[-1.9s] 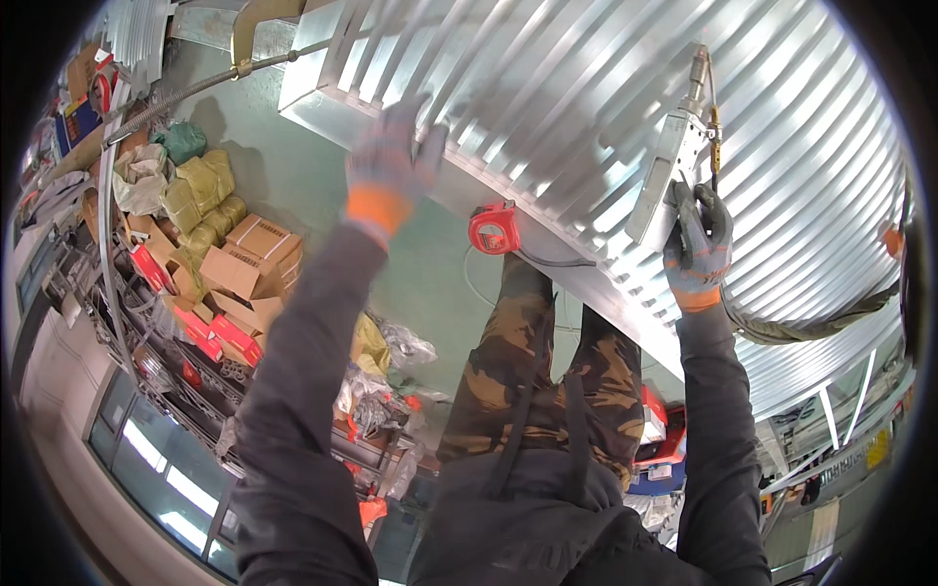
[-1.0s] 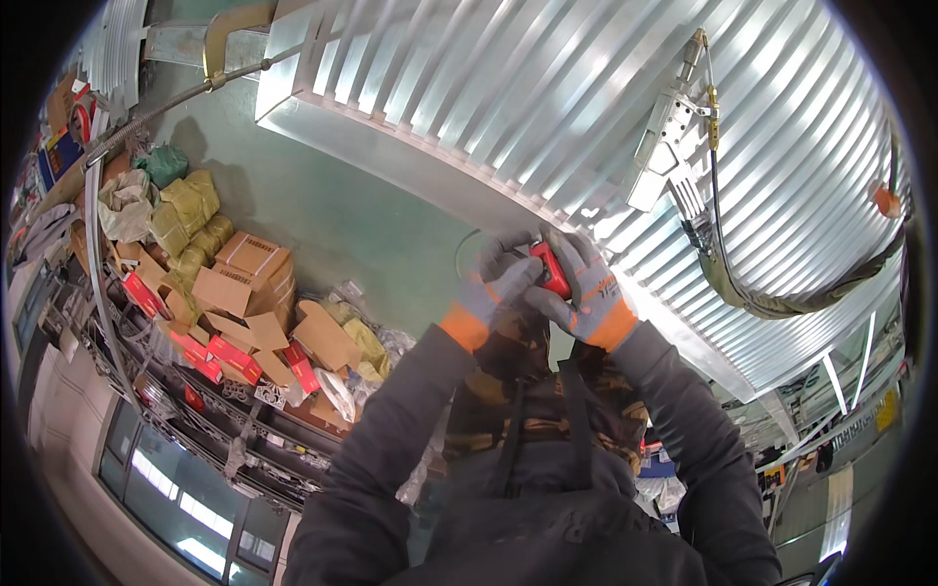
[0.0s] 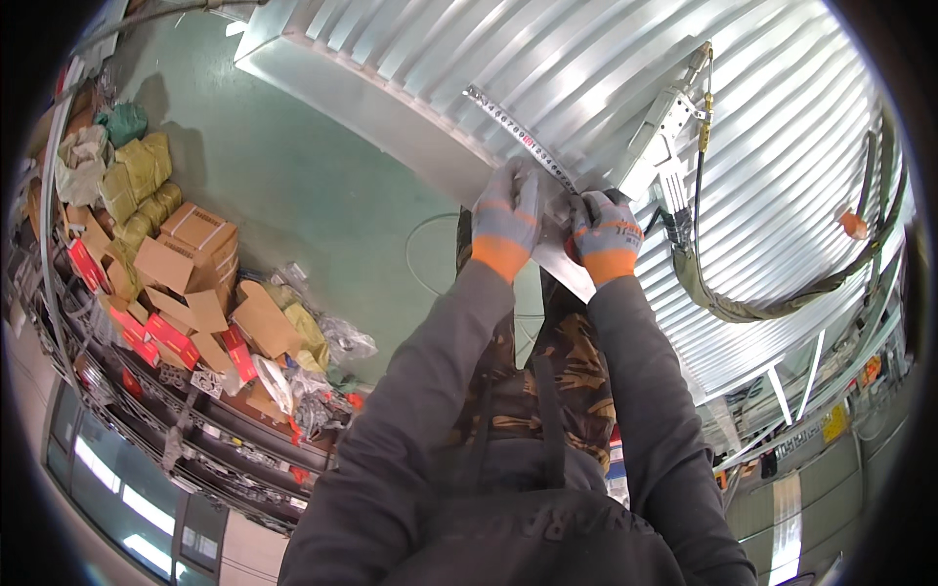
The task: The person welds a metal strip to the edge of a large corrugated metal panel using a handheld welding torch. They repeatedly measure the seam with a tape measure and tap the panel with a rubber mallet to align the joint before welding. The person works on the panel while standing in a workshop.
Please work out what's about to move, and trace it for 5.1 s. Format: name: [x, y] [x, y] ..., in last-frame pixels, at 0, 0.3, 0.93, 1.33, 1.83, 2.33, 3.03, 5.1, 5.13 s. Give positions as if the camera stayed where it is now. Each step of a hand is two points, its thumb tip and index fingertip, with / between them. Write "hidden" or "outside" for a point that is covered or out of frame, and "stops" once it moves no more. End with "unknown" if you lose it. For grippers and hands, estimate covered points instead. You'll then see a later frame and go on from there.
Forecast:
red tape measure: [577, 242] [577, 245] [575, 252] [541, 230] [482, 246] [557, 238] [573, 233] [291, 297] [293, 282]
orange rubber mallet: [854, 221] [854, 221] [854, 221] [854, 221] [830, 192] [840, 205] [624, 390] [344, 508] [346, 469]
left hand: [536, 180]/[530, 174] [532, 136]/[521, 152] [524, 133]/[517, 150] [493, 132]/[490, 139] [419, 146]/[415, 147] [512, 135]/[502, 150] [525, 133]/[515, 153] [267, 297]/[284, 290] [275, 291]/[291, 282]
right hand: [576, 207]/[582, 199] [572, 207]/[580, 202] [574, 220]/[585, 201] [780, 223]/[791, 217] [819, 181]/[829, 175] [844, 200]/[851, 194] [592, 395]/[610, 374] [384, 401]/[389, 384] [378, 383]/[386, 363]

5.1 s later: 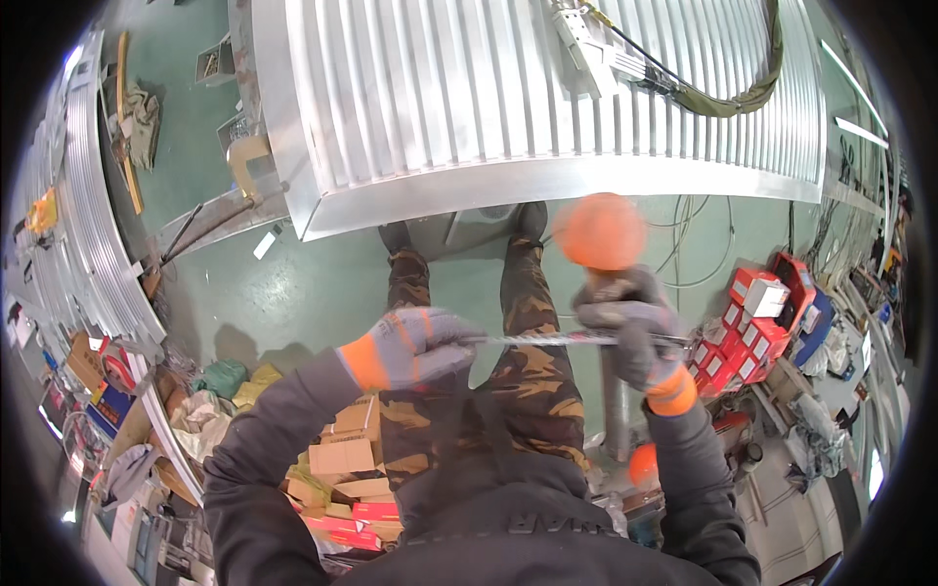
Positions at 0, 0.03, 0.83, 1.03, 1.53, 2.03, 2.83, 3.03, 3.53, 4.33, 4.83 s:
red tape measure: [476, 341] [470, 330] [365, 122] [373, 128] [376, 124] stops
orange rubber mallet: [607, 278] [588, 276] [599, 321] [554, 367] [522, 309] [543, 166] [491, 184] [564, 154] [559, 167] [590, 169] [537, 162]
left hand: [459, 349]/[467, 339] [462, 339]/[469, 329] [375, 117]/[368, 115] [374, 131]/[370, 122] [370, 131]/[375, 125] [372, 130]/[377, 124] [368, 121]/[372, 116] [363, 129]/[372, 118] stops
right hand: [596, 337]/[589, 315] [583, 334]/[576, 307] [586, 356]/[588, 336] [544, 403]/[547, 379] [524, 368]/[516, 351] [536, 220]/[556, 194] [518, 240]/[516, 212] [547, 221]/[572, 190] [559, 221]/[582, 195] [605, 212]/[608, 195] [551, 227]/[562, 196]

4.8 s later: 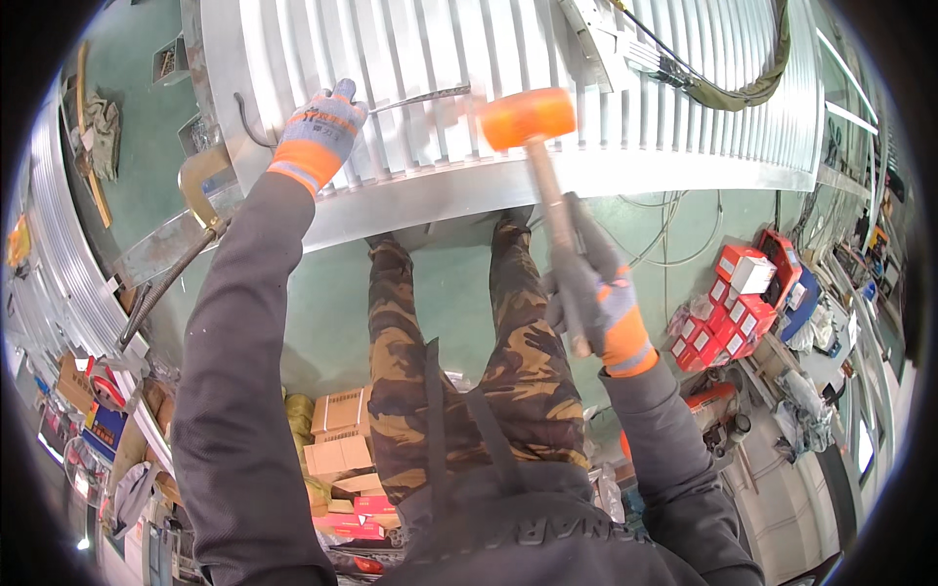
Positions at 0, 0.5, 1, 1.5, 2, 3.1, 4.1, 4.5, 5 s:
red tape measure: [352, 119] [354, 119] [354, 120] [356, 120] [357, 130] [343, 128] [361, 116] [367, 107] [345, 124]
orange rubber mallet: [542, 168] [589, 163] [490, 235] [407, 213] [417, 209] stops
silver handheld welding torch: [598, 41] [598, 41] [598, 41] [598, 41] [598, 41] [599, 87] [593, 86] [601, 83] [670, 70]
left hand: [335, 131]/[346, 121] [340, 130]/[349, 122] [339, 129]/[348, 120] [340, 128]/[345, 121] [343, 139]/[344, 132] [349, 125]/[338, 120] [353, 122]/[339, 117] [352, 123]/[338, 117] [343, 132]/[334, 125]
right hand: [561, 249]/[568, 205] [595, 226]/[603, 195] [528, 316]/[519, 261] [485, 233]/[473, 203] [654, 87]/[643, 38] [666, 85]/[622, 78] [663, 79]/[617, 77] [672, 68]/[626, 78] [715, 106]/[680, 67]

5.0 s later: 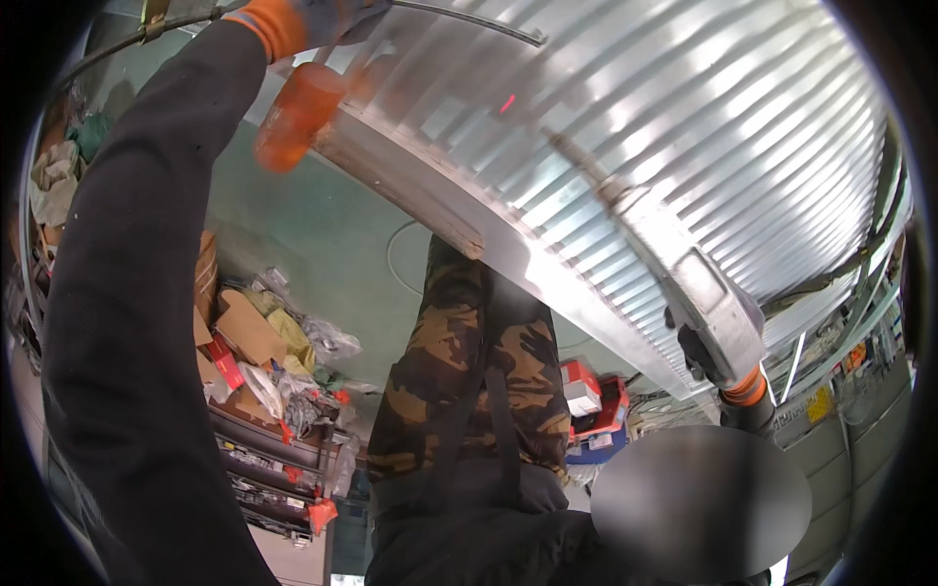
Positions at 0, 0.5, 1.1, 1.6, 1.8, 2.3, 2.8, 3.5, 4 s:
red tape measure: [374, 12] [342, 1] [394, 84] [388, 86] [387, 86] [378, 96] [377, 100] [406, 114] [392, 163]
orange rubber mallet: [347, 151] [347, 151] [347, 151] [329, 147] [328, 230] [530, 341] [571, 300] stops
silver handheld welding torch: [682, 271] [686, 209] [675, 220] stops
left hand: [364, 17]/[364, 4] outside [425, 65]/[436, 63] [404, 71]/[424, 64] [386, 72]/[425, 64] [391, 85]/[421, 74] [391, 83]/[432, 65] [455, 98]/[449, 91] [457, 127]/[453, 118]
right hand: [678, 328]/[690, 274] [677, 242]/[688, 229] [472, 289]/[492, 256] [376, 220]/[377, 174] [370, 308]/[384, 268] [495, 395]/[488, 374] [531, 334]/[515, 320] [544, 337]/[523, 311] [541, 341]/[521, 312]

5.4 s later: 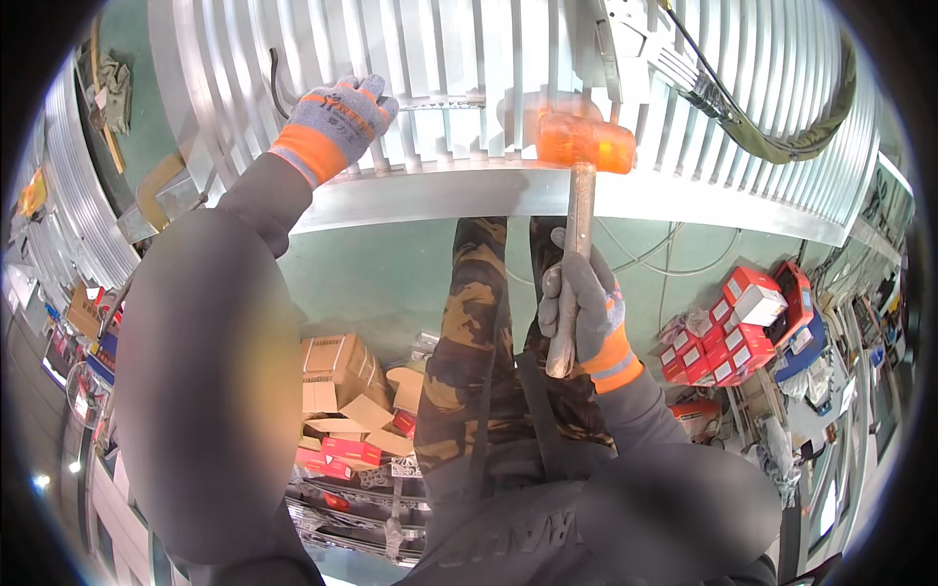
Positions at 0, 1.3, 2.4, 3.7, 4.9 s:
red tape measure: [359, 132] [365, 134] [365, 130] [329, 207] [416, 258]
orange rubber mallet: [582, 193] [603, 192] [582, 201] [495, 203] [495, 203]
silver handheld welding torch: [627, 44] [627, 44] [627, 44] [627, 44] [613, 115]
left hand: [354, 122]/[364, 110] [360, 127]/[373, 116] [366, 124]/[369, 119] [293, 170]/[294, 169] [374, 223]/[380, 222]
right hand: [577, 254]/[558, 239] [595, 255]/[575, 246] [571, 261]/[558, 256] [661, 89]/[652, 33] [702, 131]/[649, 117]

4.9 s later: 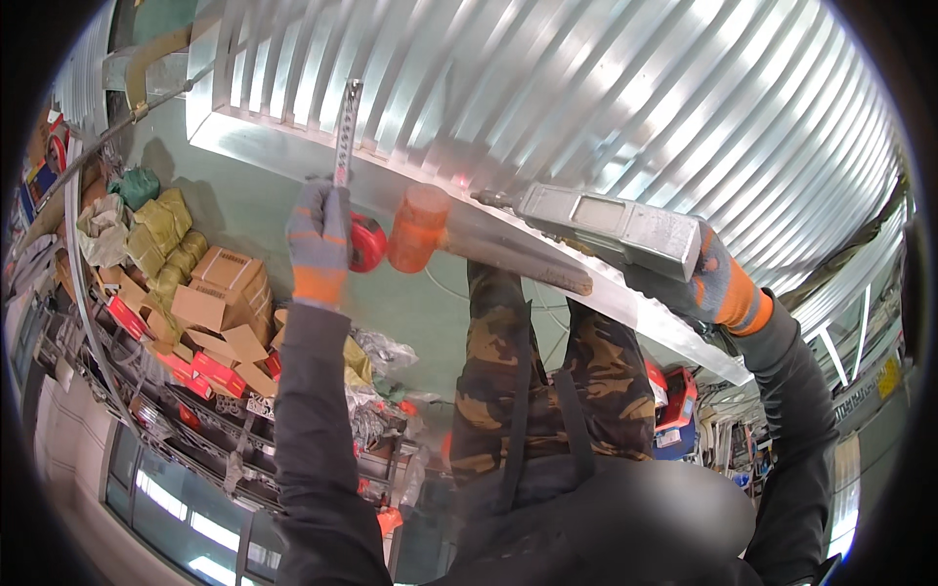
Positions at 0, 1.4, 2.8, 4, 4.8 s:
red tape measure: [362, 243] [355, 208] [356, 206] [435, 108] [464, 130]
orange rubber mallet: [462, 237] [462, 237] [462, 237] [462, 237] [463, 265]
silver handheld welding torch: [608, 224] [606, 227] [614, 230] [720, 171] [708, 178]
left hand: [338, 193]/[344, 193] [324, 161]/[323, 165] [321, 158]/[323, 159] [433, 99]/[460, 94] [460, 120]/[475, 114]
right hand: [672, 280]/[634, 233] [675, 271]/[626, 232] [688, 281]/[640, 235] [708, 226]/[719, 189] [492, 315]/[506, 280]

